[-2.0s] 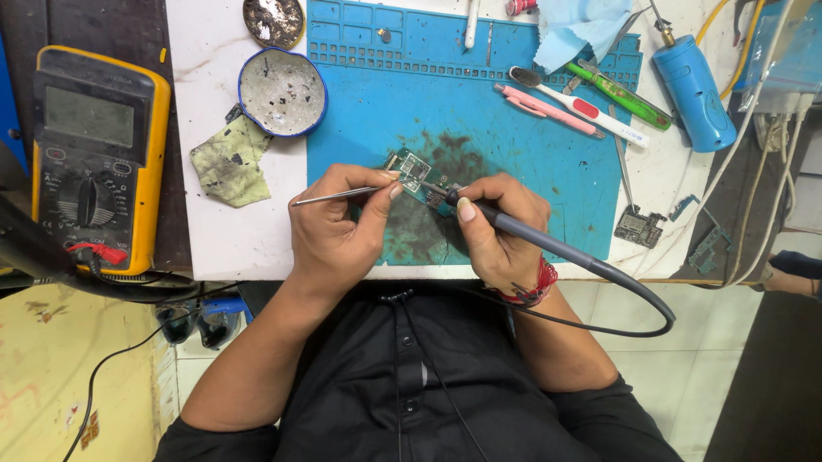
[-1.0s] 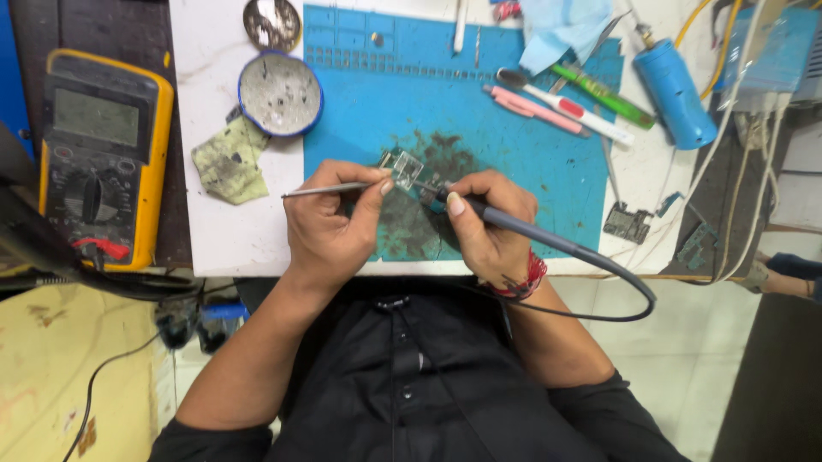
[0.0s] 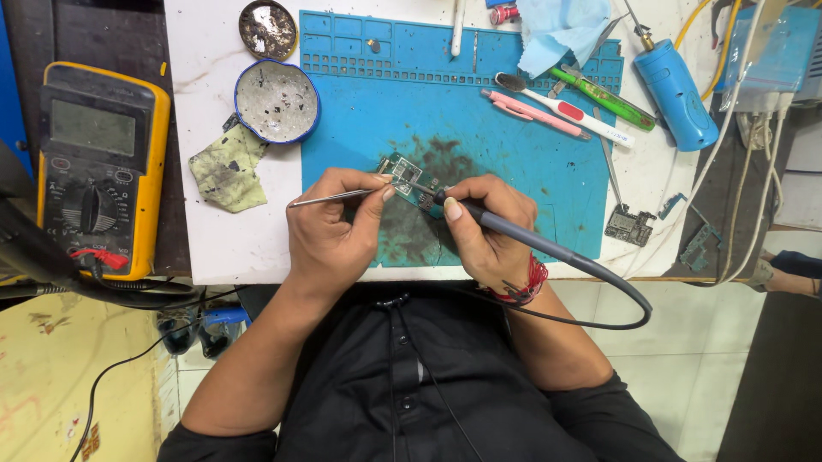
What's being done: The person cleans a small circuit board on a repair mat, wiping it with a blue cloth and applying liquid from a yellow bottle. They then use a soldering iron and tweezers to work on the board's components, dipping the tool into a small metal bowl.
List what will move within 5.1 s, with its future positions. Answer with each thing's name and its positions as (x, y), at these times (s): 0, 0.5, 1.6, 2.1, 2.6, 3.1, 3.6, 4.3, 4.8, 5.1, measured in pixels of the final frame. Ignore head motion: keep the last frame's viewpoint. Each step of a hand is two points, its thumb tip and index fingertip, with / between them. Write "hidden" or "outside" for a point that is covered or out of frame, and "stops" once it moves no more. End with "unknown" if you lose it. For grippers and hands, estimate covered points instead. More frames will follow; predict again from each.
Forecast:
grey soldering iron: (496, 223) (495, 223) (488, 225) (450, 205) (469, 206) (494, 237) (494, 240) (489, 233) stops
metal tweezers: (340, 196) (339, 194) (339, 194) (321, 194) (316, 194) (321, 194) (330, 193) (344, 193) stops
right hand: (452, 200)/(454, 195) (449, 201)/(453, 193) (447, 203)/(450, 194) (417, 204)/(430, 165) (442, 189)/(449, 159) (447, 210)/(455, 195) (450, 214)/(454, 209) (445, 204)/(450, 200) stops

